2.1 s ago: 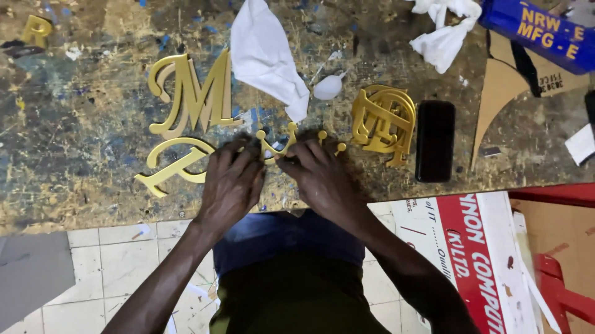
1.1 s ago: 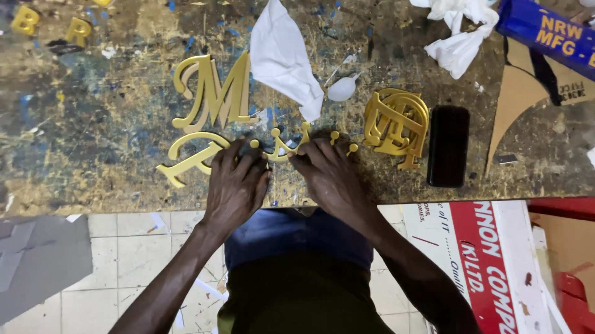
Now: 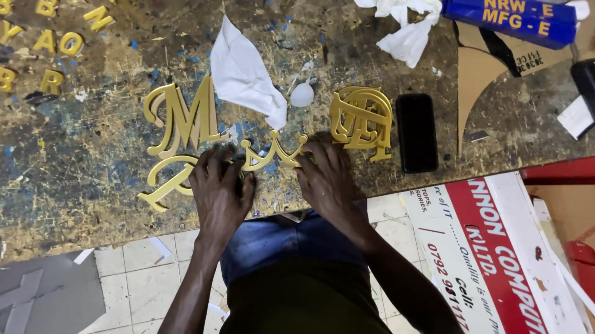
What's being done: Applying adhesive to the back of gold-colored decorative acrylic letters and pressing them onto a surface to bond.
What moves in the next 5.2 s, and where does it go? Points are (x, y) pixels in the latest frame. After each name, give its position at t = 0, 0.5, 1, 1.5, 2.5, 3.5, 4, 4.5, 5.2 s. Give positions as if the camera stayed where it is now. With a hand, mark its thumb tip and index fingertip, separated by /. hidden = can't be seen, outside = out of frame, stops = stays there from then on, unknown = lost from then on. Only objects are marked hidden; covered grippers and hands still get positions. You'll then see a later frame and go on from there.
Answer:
left hand: (252, 174)/(243, 162) (250, 172)/(245, 166) (254, 172)/(246, 166) (278, 156)/(270, 153) (275, 155)/(269, 157) (257, 145)/(281, 136) (257, 140)/(280, 139) (256, 142)/(278, 140) (267, 139)/(275, 142)
right hand: (297, 169)/(298, 160) (298, 167)/(299, 163) (298, 165)/(299, 164) (297, 163)/(297, 162) (298, 166)/(298, 163) (331, 169)/(326, 164) (332, 149)/(320, 145) (331, 150)/(321, 149) (328, 151)/(322, 150)

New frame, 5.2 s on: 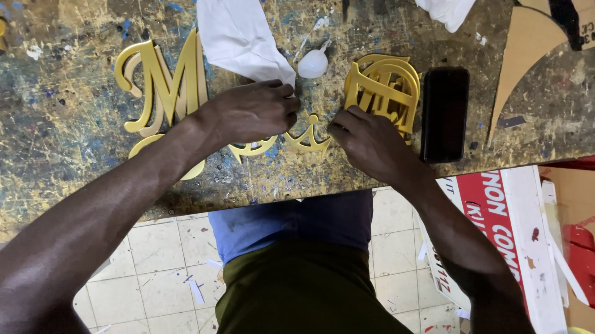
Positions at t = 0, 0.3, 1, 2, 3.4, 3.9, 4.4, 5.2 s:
left hand: (269, 115)/(279, 118) (265, 111)/(281, 118) (215, 148)/(229, 139) (210, 143)/(225, 136) (218, 158)/(238, 158) (230, 163)/(242, 154) (221, 157)/(238, 155) (235, 143)/(253, 141)
right hand: (340, 134)/(333, 131) (341, 134)/(333, 132) (339, 133)/(330, 128) (338, 136)/(330, 129) (337, 146)/(328, 142) (324, 162)/(307, 163) (338, 165)/(304, 162) (329, 159)/(319, 156)

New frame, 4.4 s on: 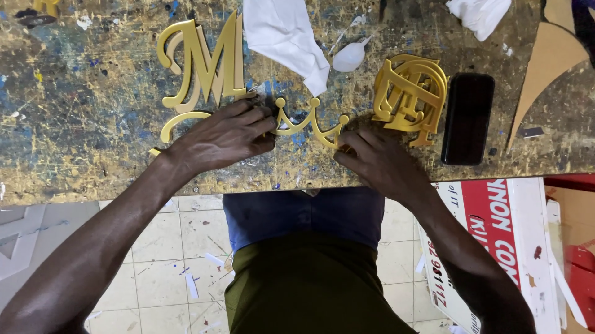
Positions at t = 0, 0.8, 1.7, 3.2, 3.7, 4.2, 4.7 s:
left hand: (248, 142)/(265, 141) (267, 127)/(285, 127) (300, 105)/(314, 109) (298, 102)/(316, 101) (302, 100)/(322, 105) stops
right hand: (361, 159)/(330, 153) (355, 151)/(344, 148) (372, 140)/(362, 136) (377, 154)/(354, 131) (365, 142)/(355, 136) (362, 144)/(355, 137) (359, 144)/(353, 137)

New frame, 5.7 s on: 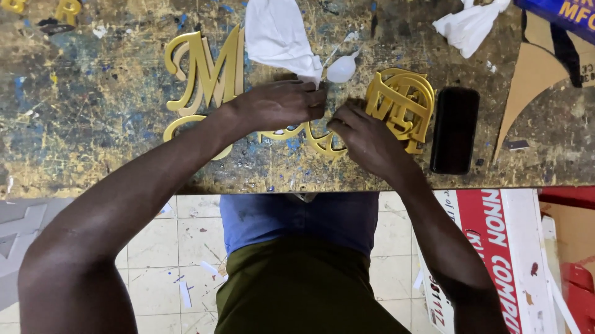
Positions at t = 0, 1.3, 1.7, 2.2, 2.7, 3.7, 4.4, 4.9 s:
left hand: (293, 107)/(320, 113) (258, 102)/(287, 113) (260, 103)/(287, 115) (224, 116)/(260, 115) (235, 115)/(261, 115) (234, 125)/(260, 114) (185, 159)/(175, 145) (185, 158)/(177, 145)
right hand: (345, 130)/(332, 128) (339, 134)/(330, 131) (342, 134)/(329, 130) (340, 132)/(331, 130) (334, 132)/(326, 130) (352, 153)/(345, 143) (265, 158)/(260, 157) (210, 159)/(207, 153)

